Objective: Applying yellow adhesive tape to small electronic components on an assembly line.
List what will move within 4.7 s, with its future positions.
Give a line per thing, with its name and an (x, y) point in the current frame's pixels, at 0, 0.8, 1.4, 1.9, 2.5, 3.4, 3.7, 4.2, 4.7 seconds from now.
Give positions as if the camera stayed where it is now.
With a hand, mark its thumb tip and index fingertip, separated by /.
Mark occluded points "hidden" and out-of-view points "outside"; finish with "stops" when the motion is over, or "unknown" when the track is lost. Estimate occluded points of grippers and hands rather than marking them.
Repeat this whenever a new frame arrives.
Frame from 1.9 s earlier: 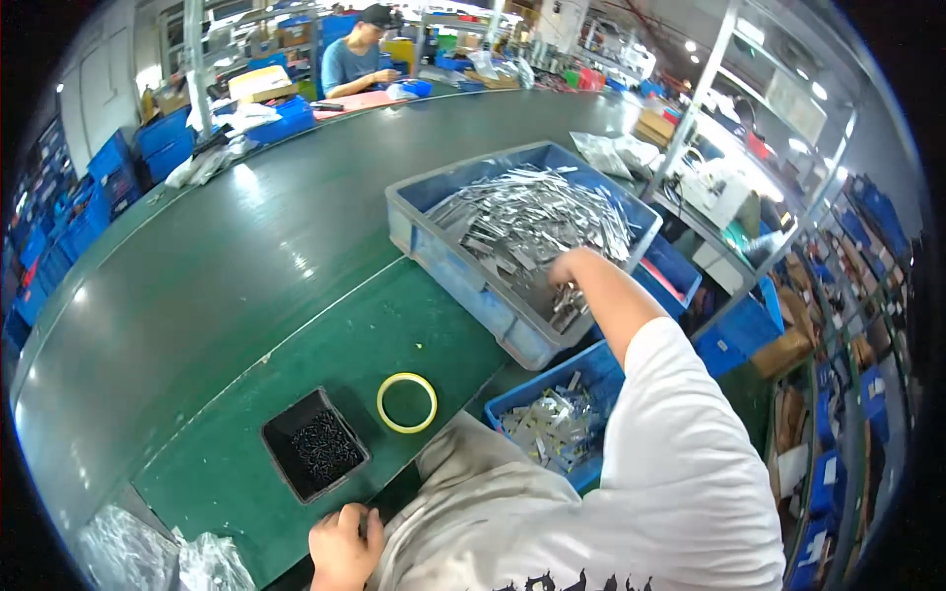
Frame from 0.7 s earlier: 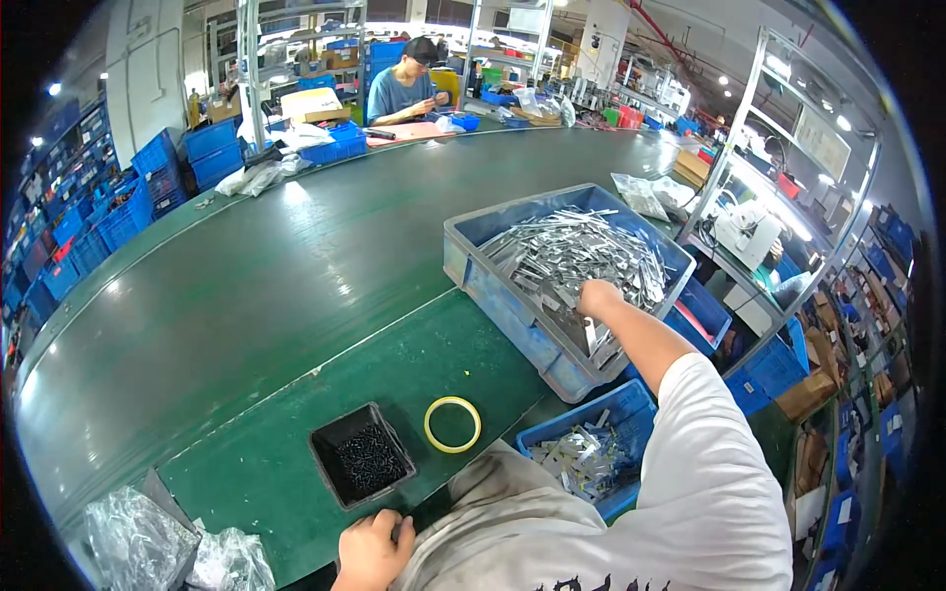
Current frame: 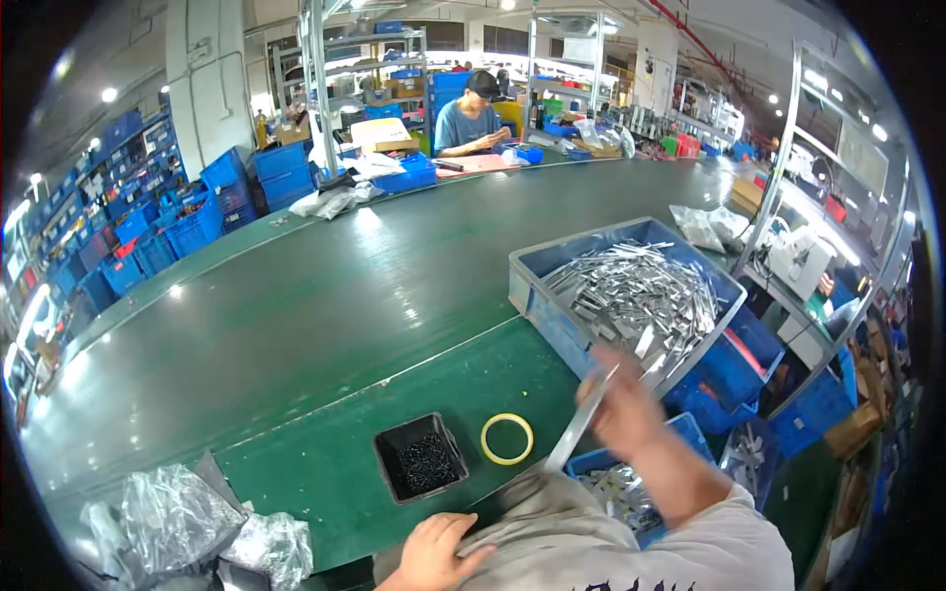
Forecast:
yellow tape roll: (507, 439) (509, 438) (508, 467) (479, 509) (462, 529) (481, 521) (474, 522) stops
flat metal strip with holes: (581, 420) (459, 566) (460, 560) (448, 550) (445, 550) (481, 555) (484, 562) (484, 563) (478, 559)
left hand: (491, 547)/(473, 523) (458, 528)/(468, 526) (460, 528)/(472, 525) (455, 529)/(466, 531) (445, 520)/(463, 518) (492, 558)/(489, 546) stops
right hand: (610, 373)/(598, 355) (508, 466)/(511, 448) (531, 484)/(522, 477) (511, 529)/(496, 520) (491, 554)/(470, 546) (504, 539)/(467, 530) (502, 542)/(460, 541) (506, 547)/(461, 545) (498, 551)/(457, 538)

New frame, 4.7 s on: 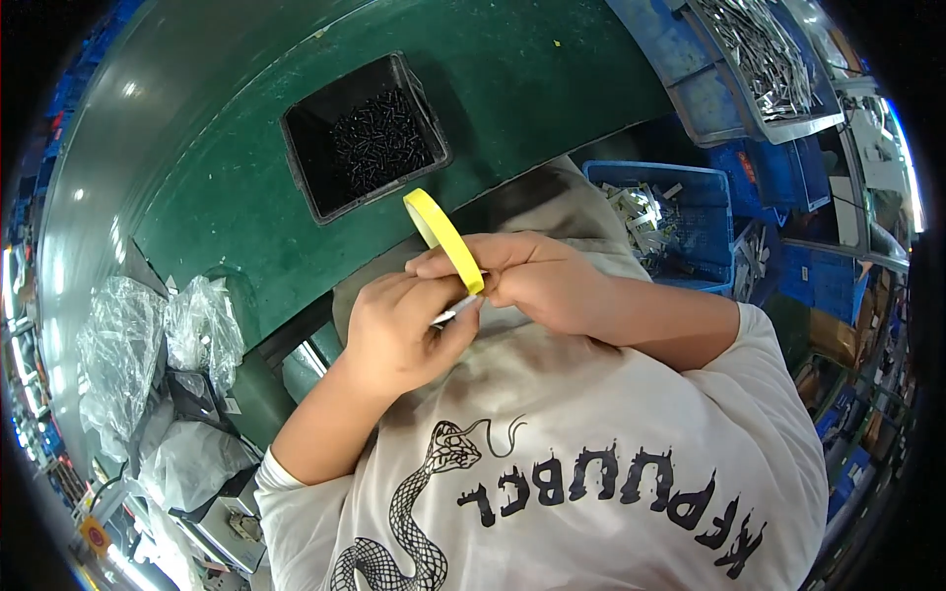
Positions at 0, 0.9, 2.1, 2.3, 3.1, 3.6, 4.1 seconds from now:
yellow tape roll: (443, 241) (473, 224) (478, 221) (481, 219) (483, 230) (479, 234) (496, 233)
flat metal strip with holes: (454, 310) (406, 297) (393, 296) (404, 297) (425, 288) (428, 298) (447, 298)
left hand: (467, 308)/(466, 287) (437, 292)/(421, 271) (427, 280)/(410, 266) (434, 273)/(420, 259) (434, 276)/(428, 268) (439, 285)/(431, 274) (450, 299)/(449, 280)
right hand: (487, 302)/(420, 275) (489, 295)/(457, 262) (495, 288)/(457, 257) (499, 287)/(462, 254) (507, 292)/(467, 259) (506, 297)/(467, 268) (495, 292)/(470, 254)

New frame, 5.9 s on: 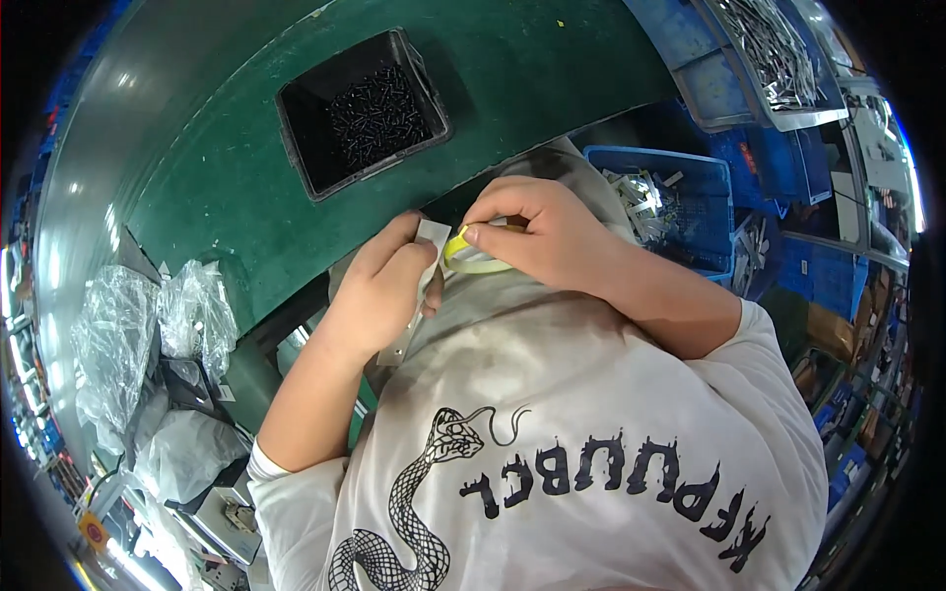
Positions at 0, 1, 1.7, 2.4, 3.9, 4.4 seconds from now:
yellow tape roll: (480, 251) (487, 251) (501, 237) (472, 251) (499, 207) (504, 208)
flat metal strip with holes: (414, 293) (435, 256) (437, 254) (425, 229) (431, 255) (426, 268)
left hand: (427, 240)/(435, 247) (441, 251)/(435, 259) (458, 269)/(432, 252) (434, 245)/(413, 203) (433, 237)/(435, 209) (428, 236)/(434, 208)
right hand: (474, 235)/(472, 234) (471, 237)/(474, 236) (464, 243)/(460, 215) (490, 256)/(460, 224) (508, 252)/(459, 219) (513, 257)/(467, 224)

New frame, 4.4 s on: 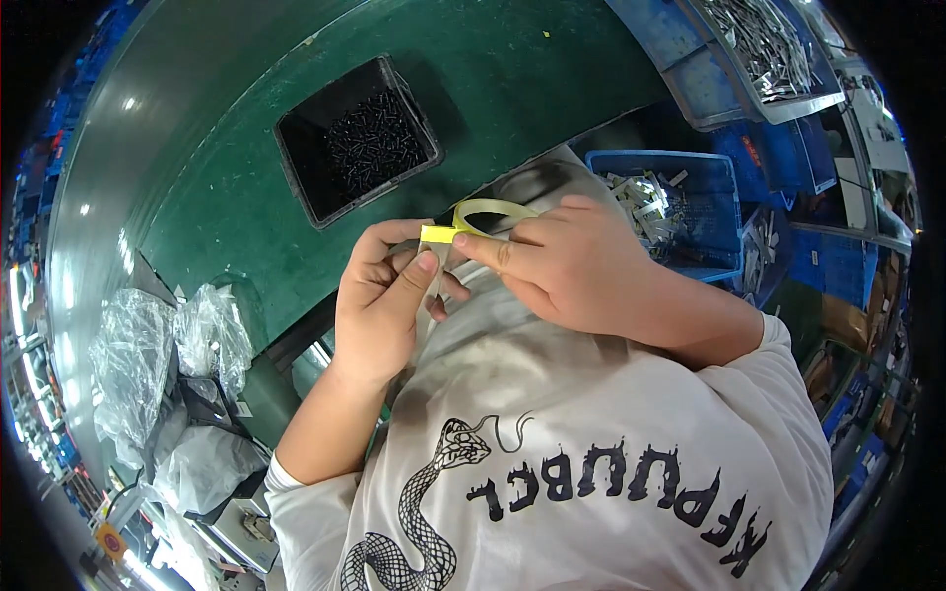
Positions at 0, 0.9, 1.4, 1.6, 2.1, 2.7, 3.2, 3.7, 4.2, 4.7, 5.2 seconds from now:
yellow tape roll: (500, 225) (499, 231) (492, 237) (489, 237) (487, 233) (489, 233) (486, 230) (495, 226) (494, 218) (490, 209) (414, 103)
flat metal strip with holes: (427, 287) (421, 286) (418, 288) (417, 290) (417, 288) (418, 287) (432, 257) (424, 278) (425, 283) (437, 281) (399, 205)
left hand: (428, 255)/(432, 228) (450, 269)/(423, 224) (449, 266)/(423, 234) (447, 267)/(424, 242) (448, 271)/(412, 227) (445, 270)/(418, 222) (439, 256)/(433, 219) (407, 245)/(431, 223) (407, 239)/(439, 227) (429, 218)/(434, 222) (383, 99)/(389, 121)
right hand: (511, 271)/(464, 243) (499, 272)/(460, 244) (500, 275)/(457, 248) (501, 276)/(454, 249) (495, 275)/(449, 245) (498, 277)/(451, 246) (498, 275)/(454, 246) (507, 264)/(460, 230) (505, 255)/(458, 226) (511, 241)/(461, 227) (457, 117)/(423, 108)

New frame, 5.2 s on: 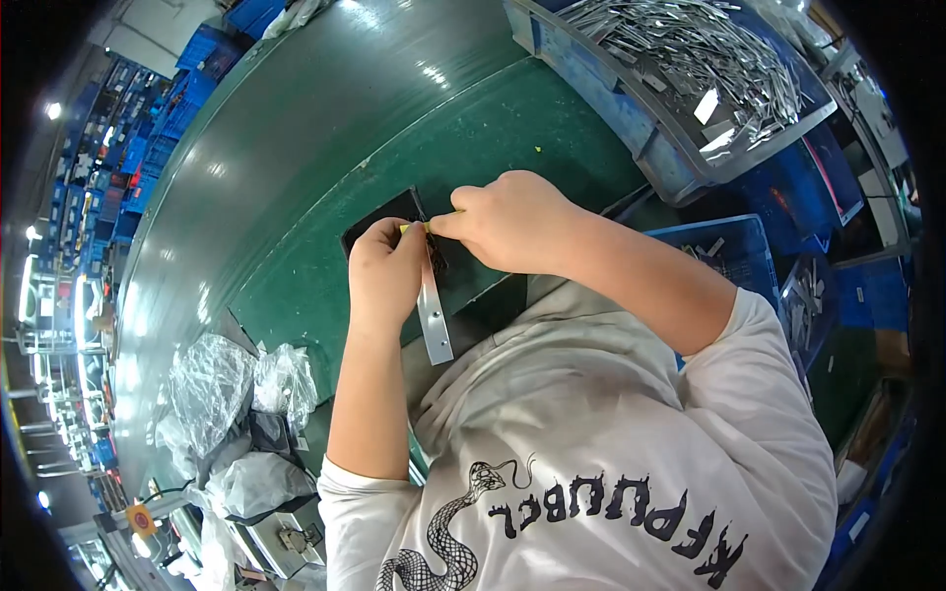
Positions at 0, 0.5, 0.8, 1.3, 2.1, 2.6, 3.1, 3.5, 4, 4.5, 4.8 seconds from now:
yellow tape roll: (435, 226) (431, 222) (432, 225) (452, 220) (467, 216) (470, 217) (470, 214) (469, 210) (484, 207) (492, 191) (492, 191)
flat metal strip with holes: (430, 300) (428, 291) (427, 294) (428, 292) (430, 291) (431, 291) (432, 288) (432, 287) (423, 290) (449, 359) (480, 314)
left hand: (415, 223)/(421, 238) (413, 216)/(422, 235) (414, 218)/(422, 237) (419, 219)/(424, 235) (416, 221)/(418, 236) (417, 222)/(418, 237) (417, 219)/(419, 236) (417, 221)/(417, 235) (406, 220)/(413, 234) (447, 308)/(440, 311) (482, 312)/(493, 306)
right hand: (466, 235)/(442, 230) (462, 229)/(441, 226) (463, 233)/(441, 230) (470, 241)/(439, 230) (472, 239)/(441, 232) (478, 241)/(441, 232) (485, 244)/(441, 229) (487, 248)/(441, 227) (505, 248)/(456, 226) (509, 327)/(516, 319) (501, 347)/(494, 329)

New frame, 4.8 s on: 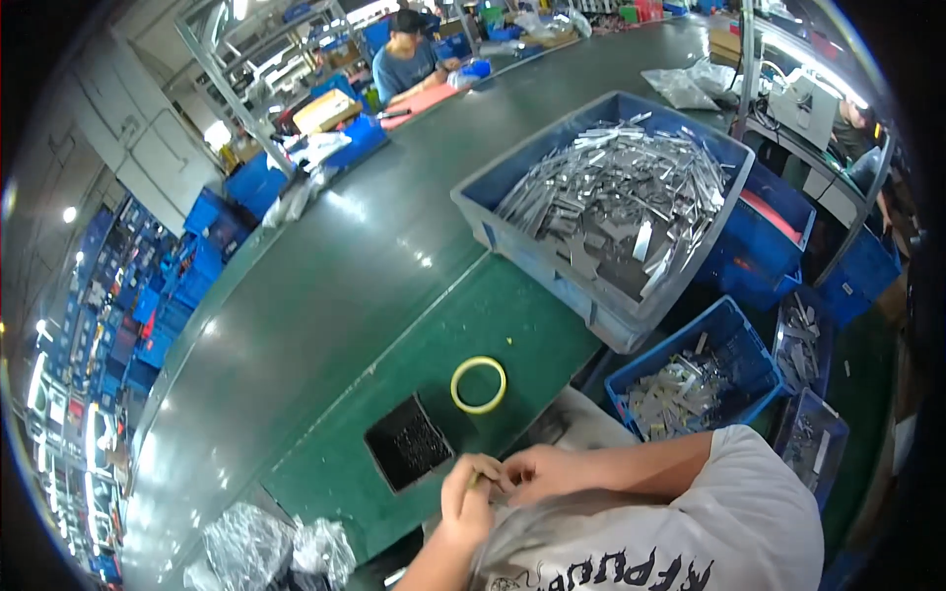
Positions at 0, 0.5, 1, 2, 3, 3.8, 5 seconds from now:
yellow tape roll: (477, 384) (477, 384) (477, 384) (477, 384) (477, 384) (499, 369) (473, 472)
flat metal strip with holes: hidden hidden hidden (620, 229) (461, 487) (468, 501) (461, 511)
left hand: (484, 481)/(492, 475) (497, 513)/(478, 475) (501, 521)/(496, 501) (493, 515)/(485, 502) (466, 497)/(467, 492) (461, 494)/(482, 494) (453, 504)/(460, 502)
right hand: (508, 503)/(501, 490) (608, 430)/(612, 422) (705, 256)/(711, 254) (635, 242)/(632, 230) (488, 453)/(478, 439) (515, 384)/(516, 382) (498, 493)/(492, 485)

